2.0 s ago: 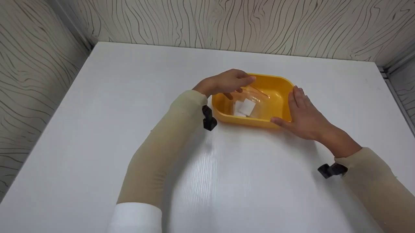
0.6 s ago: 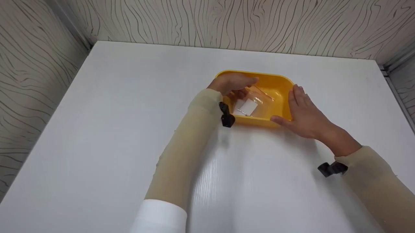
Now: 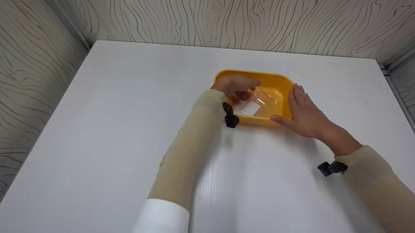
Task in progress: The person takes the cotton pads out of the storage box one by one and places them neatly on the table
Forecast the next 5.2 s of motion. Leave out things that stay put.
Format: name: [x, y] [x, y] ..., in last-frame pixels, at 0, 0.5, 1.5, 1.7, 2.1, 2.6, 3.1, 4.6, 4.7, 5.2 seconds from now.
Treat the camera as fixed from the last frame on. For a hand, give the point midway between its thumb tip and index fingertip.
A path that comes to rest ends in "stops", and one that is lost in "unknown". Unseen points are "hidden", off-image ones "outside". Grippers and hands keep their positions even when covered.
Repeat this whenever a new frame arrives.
cotton pad in clear zip bag: [254, 106] [255, 104] [254, 106] [253, 106] [253, 105] [254, 104] [255, 100] [243, 86] [241, 86] [234, 83]
left hand: [261, 93] [263, 93] [263, 106] [262, 106] [261, 106] [261, 104] [261, 100] [249, 87] [248, 86] [241, 83]

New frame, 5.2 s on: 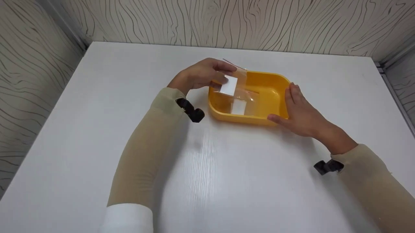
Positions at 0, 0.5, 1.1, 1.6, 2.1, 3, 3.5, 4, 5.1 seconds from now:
cotton pad in clear zip bag: [230, 82] [217, 80] [195, 78] [178, 78] [165, 80] [139, 84] [128, 88] [122, 91] [113, 96]
left hand: [237, 83] [224, 82] [202, 79] [184, 80] [171, 81] [146, 83] [134, 88] [127, 91] [118, 97]

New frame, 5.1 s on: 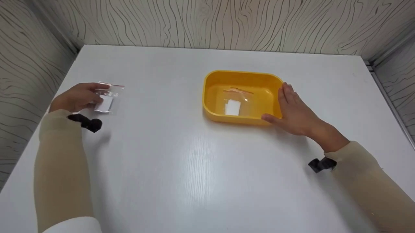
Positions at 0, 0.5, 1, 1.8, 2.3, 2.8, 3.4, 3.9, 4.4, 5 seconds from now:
left hand: [111, 100] [110, 97] [112, 95] [108, 92] [107, 87] [109, 83] [118, 77] [126, 76] [133, 78] [141, 80]

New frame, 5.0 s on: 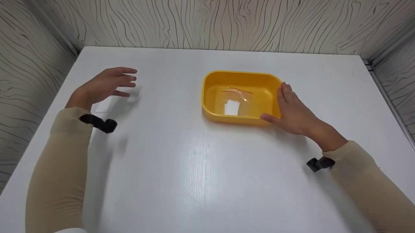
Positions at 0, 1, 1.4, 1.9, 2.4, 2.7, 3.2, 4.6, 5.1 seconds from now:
left hand: [141, 81] [150, 80] [155, 79] [158, 78] [166, 75] [170, 74] [181, 72] [219, 69] [226, 73]

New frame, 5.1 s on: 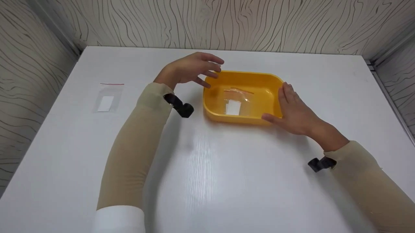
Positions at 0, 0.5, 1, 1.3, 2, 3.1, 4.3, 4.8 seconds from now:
left hand: [227, 73] [235, 78] [237, 84] [239, 89] [238, 94] [242, 100] stops

